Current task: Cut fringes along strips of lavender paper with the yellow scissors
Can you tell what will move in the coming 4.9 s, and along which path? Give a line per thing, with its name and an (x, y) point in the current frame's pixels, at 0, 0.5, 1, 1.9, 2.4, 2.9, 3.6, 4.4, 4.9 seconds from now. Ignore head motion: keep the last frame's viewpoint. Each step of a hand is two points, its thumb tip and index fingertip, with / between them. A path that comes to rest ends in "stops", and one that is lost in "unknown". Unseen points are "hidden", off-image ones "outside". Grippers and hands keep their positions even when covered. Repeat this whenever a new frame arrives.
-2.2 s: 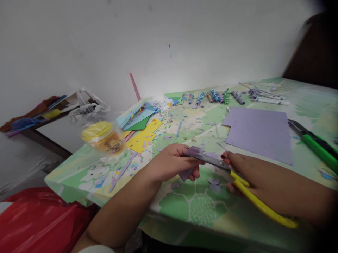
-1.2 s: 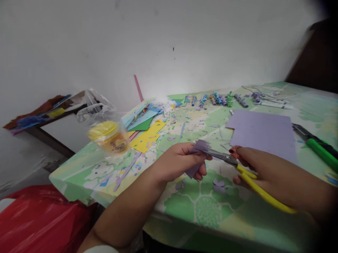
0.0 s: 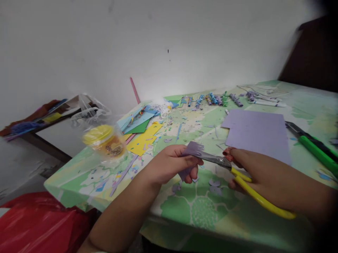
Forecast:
left hand: (202, 161)/(199, 165) (204, 162)/(201, 170) (206, 164)/(202, 168) (202, 162)/(197, 172) (202, 159)/(200, 163) (203, 159)/(198, 171) (203, 160)/(202, 169) (197, 154)/(196, 165) (199, 158)/(194, 167)

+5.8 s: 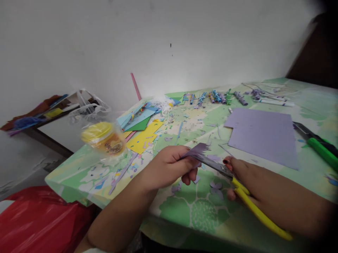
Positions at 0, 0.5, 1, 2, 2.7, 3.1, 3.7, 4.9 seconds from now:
yellow-handled scissors: (238, 186) (236, 184) (237, 177) (237, 181) (237, 181) (236, 179) (239, 176) (239, 177)
left hand: (201, 162)/(194, 175) (200, 163)/(194, 171) (198, 163)/(196, 169) (205, 159)/(199, 170) (197, 162)/(196, 172) (200, 164)/(196, 171) (200, 157)/(197, 169) (201, 162)/(200, 170)
right hand: (224, 187)/(220, 171) (224, 185)/(220, 175) (224, 182)/(226, 172) (226, 183)/(226, 173) (224, 183)/(223, 172) (222, 182)/(224, 173) (225, 181)/(226, 167) (225, 182)/(228, 171)

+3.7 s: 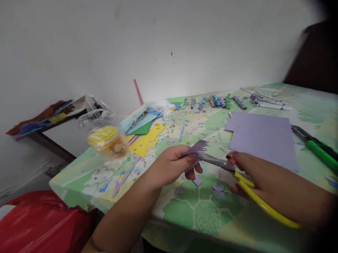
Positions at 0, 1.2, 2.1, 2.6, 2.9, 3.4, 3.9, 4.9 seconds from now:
right hand: (227, 183)/(227, 170) (226, 184)/(229, 174) (227, 186)/(228, 179) (225, 186)/(228, 180) (224, 184)/(228, 179) (226, 185)/(224, 167) (224, 184)/(224, 173) (226, 187)/(227, 177)

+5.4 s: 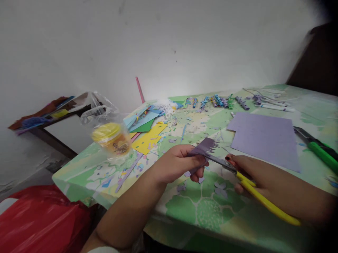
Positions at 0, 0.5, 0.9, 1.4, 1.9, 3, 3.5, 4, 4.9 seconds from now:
yellow-handled scissors: (242, 179) (240, 178) (241, 177) (244, 175) (243, 178) (243, 176) (244, 172) (242, 172) (241, 176)
fringed lavender paper strip: (203, 148) (202, 148) (202, 147) (197, 144) (200, 147) (199, 146) (190, 139) (188, 137) (200, 145)
left hand: (210, 161)/(203, 168) (209, 162)/(203, 167) (208, 160)/(204, 165) (204, 155)/(201, 161) (204, 158)/(202, 165) (202, 158)/(201, 164) (199, 148)/(196, 152) (197, 143)/(195, 147) (208, 155)/(202, 160)
right hand: (228, 182)/(227, 174) (227, 182)/(228, 173) (228, 184)/(233, 181) (231, 182)/(233, 176) (231, 184)/(234, 176) (231, 181)/(236, 179) (231, 177)/(233, 172) (230, 176)/(231, 170) (228, 180)/(232, 175)

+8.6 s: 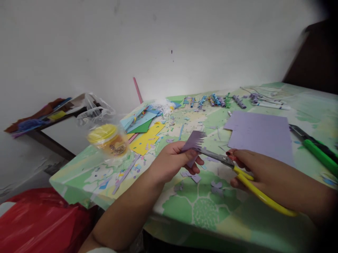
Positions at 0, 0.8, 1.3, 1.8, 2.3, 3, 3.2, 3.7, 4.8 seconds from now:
yellow-handled scissors: (239, 173) (238, 176) (237, 175) (239, 176) (239, 174) (239, 179) (239, 178) (236, 178) (234, 179)
fringed lavender paper strip: (194, 143) (196, 144) (195, 142) (197, 146) stops
left hand: (202, 151)/(196, 155) (202, 156)/(198, 160) (203, 154)/(197, 159) (204, 157)/(199, 162) (206, 159)/(201, 162) (204, 159)/(199, 165) (203, 158)/(197, 166) (201, 157)/(193, 166) (200, 156)/(195, 166)
right hand: (226, 177)/(229, 168) (224, 181)/(229, 177) (225, 180)/(231, 179) (225, 179)/(226, 170) (227, 179)/(231, 172) (226, 183)/(225, 172) (226, 185)/(226, 174) (223, 183)/(224, 170) (222, 183)/(221, 169)

